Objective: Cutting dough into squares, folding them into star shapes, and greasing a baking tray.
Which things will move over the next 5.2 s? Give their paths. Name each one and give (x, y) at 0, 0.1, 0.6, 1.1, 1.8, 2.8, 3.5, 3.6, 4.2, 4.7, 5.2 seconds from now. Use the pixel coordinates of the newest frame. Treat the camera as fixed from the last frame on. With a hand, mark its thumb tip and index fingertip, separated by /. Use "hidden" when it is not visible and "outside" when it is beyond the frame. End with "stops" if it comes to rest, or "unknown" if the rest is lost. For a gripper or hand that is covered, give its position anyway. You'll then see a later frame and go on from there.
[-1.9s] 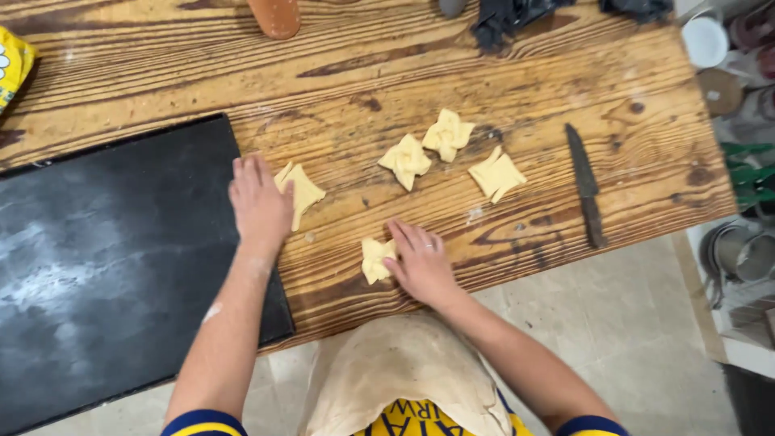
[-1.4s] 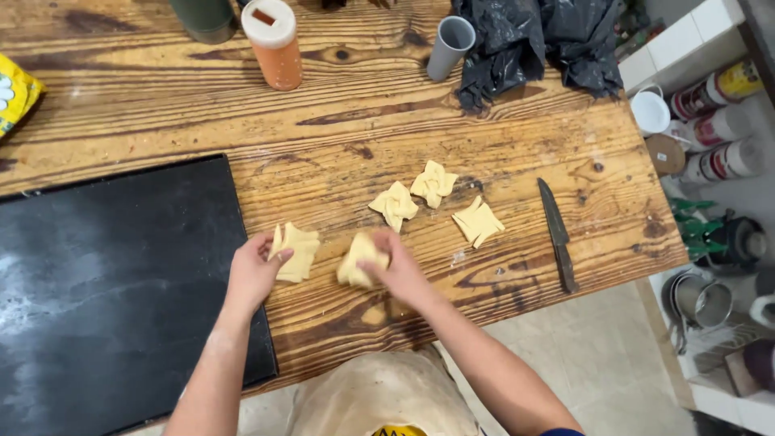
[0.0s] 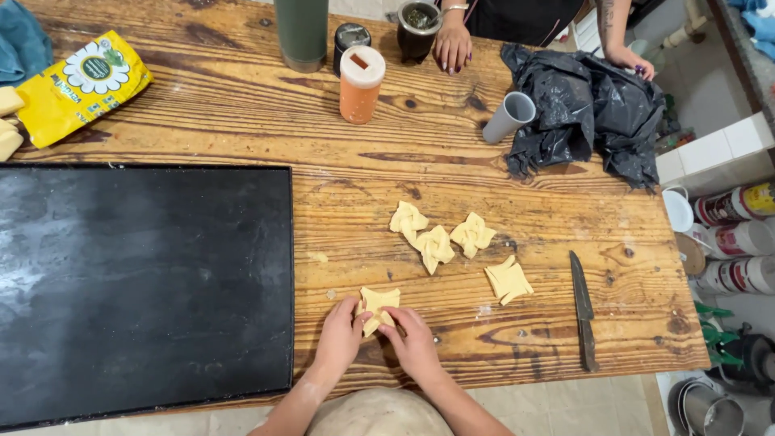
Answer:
left hand: (367, 312)/(364, 310) (366, 318)/(367, 306) (363, 328)/(365, 320) (363, 329)/(363, 323) (371, 326)/(368, 316) (376, 323)/(366, 318) (381, 308)/(363, 291) (377, 307)/(364, 289) (370, 315)/(370, 305) (359, 332)/(370, 320) (356, 329)/(364, 316)
right hand: (381, 326)/(383, 310) (380, 332)/(385, 313) (376, 332)/(379, 321) (374, 326)/(380, 319) (372, 340)/(372, 321) (378, 341)/(377, 322) (400, 322)/(388, 315) (399, 333)/(383, 318) (380, 339)/(380, 328) (380, 335)/(381, 323) (379, 332)/(384, 322)

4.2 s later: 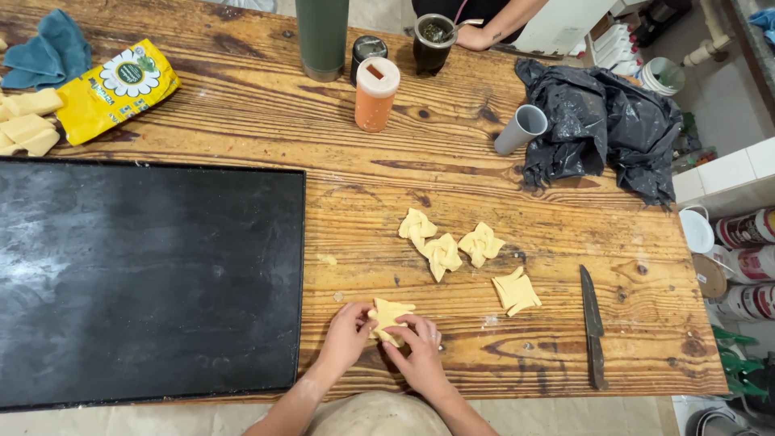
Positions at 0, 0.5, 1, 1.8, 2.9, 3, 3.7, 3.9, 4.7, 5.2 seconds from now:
left hand: (376, 320)/(377, 310) (364, 336)/(376, 325) (361, 333)/(370, 320) (389, 315)/(393, 300) (380, 332)/(390, 328) (381, 328)/(387, 322) (379, 321)/(376, 306) (380, 325)/(375, 311) (375, 322)/(376, 318) (379, 328)/(380, 311)
right hand: (385, 344)/(385, 333) (385, 340)/(386, 329) (384, 337)/(390, 328) (390, 343)/(398, 325) (382, 339)/(384, 330) (380, 342)/(383, 327) (389, 339)/(390, 324) (385, 336)/(391, 326) (386, 326)/(392, 325) (382, 334)/(378, 319)

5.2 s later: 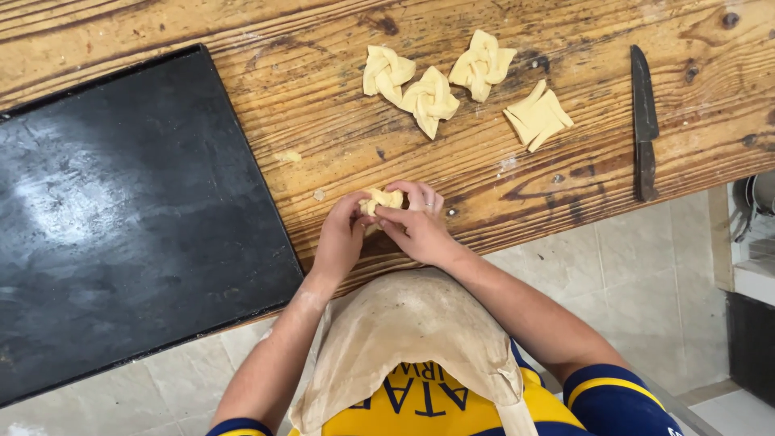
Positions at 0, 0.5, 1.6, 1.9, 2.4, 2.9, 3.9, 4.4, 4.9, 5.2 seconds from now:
slit pastry dough piece: (380, 202) (381, 201) (390, 208) (347, 171) stops
slit pastry dough piece: (538, 116) (538, 116) (511, 146) (433, 207) (390, 212) (385, 206) (382, 219) (383, 219) (371, 224) (374, 222)
left hand: (377, 217)/(372, 199) (386, 243)/(385, 213) (384, 220)/(374, 205) (342, 178)/(323, 148) (388, 204)/(388, 205) (384, 208)/(375, 206) (378, 223)/(370, 201) (372, 220)/(366, 205) (366, 252)/(381, 244) (368, 230)/(362, 207)
right hand: (382, 223)/(372, 209) (399, 228)/(393, 213) (505, 164)/(537, 122) (436, 217)/(435, 163) (389, 270)/(385, 196) (392, 228)/(389, 213) (390, 247)/(381, 230) (387, 244)/(385, 234) (382, 244)/(379, 240) (389, 237)/(382, 231)

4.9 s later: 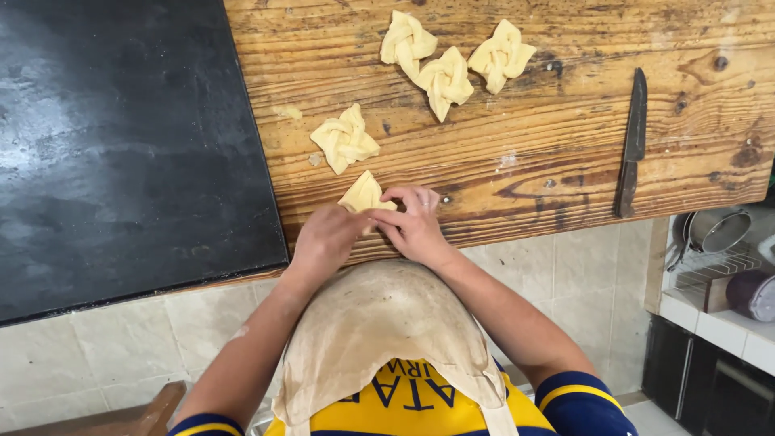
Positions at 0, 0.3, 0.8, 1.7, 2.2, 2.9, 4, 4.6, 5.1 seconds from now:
left hand: (358, 226)/(374, 220) (362, 204)/(359, 180) (350, 206)/(347, 196) (360, 206)/(364, 177) (355, 201)/(351, 193) (357, 205)/(346, 195) (347, 205)/(348, 193) (344, 228)/(352, 205) (345, 214)/(340, 187)
right hand: (374, 221)/(371, 217) (381, 215)/(376, 207) (372, 221)/(370, 208) (378, 218)/(377, 202) (367, 215)/(365, 205) (364, 208)/(366, 205) (359, 219)/(351, 204) (382, 217)/(371, 203) (379, 207)/(366, 180)

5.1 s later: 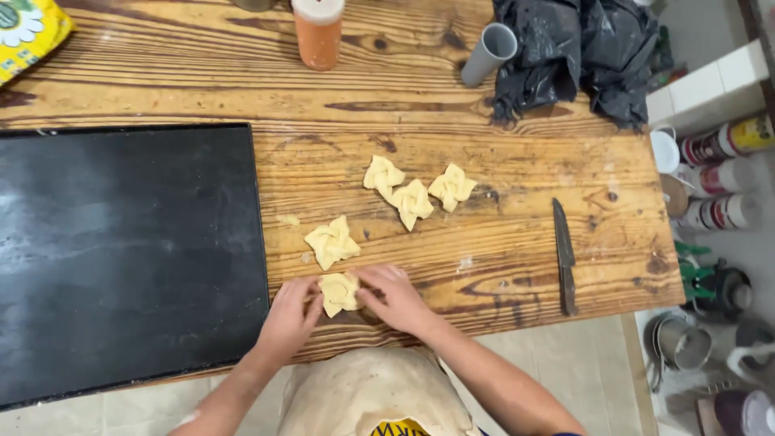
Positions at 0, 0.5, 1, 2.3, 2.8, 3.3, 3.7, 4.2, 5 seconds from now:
slit pastry dough piece: (339, 293) (344, 290) (417, 284) (331, 135) stops
left hand: (330, 303)/(327, 280) (354, 309)/(332, 281) (403, 331)/(383, 305) unknown
right hand: (360, 295)/(350, 272) (403, 312)/(394, 288) (423, 294)/(416, 289) outside outside outside outside outside unknown

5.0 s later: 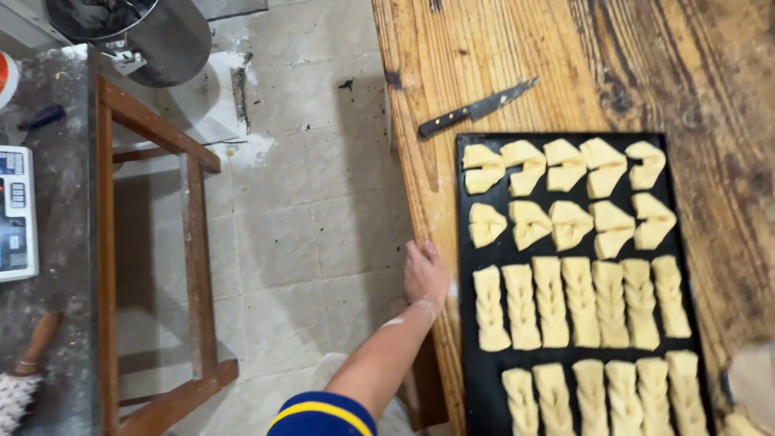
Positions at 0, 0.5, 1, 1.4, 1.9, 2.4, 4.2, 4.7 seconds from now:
left hand: (426, 244)/(416, 244) (414, 239)/(411, 236) outside outside outside outside unknown

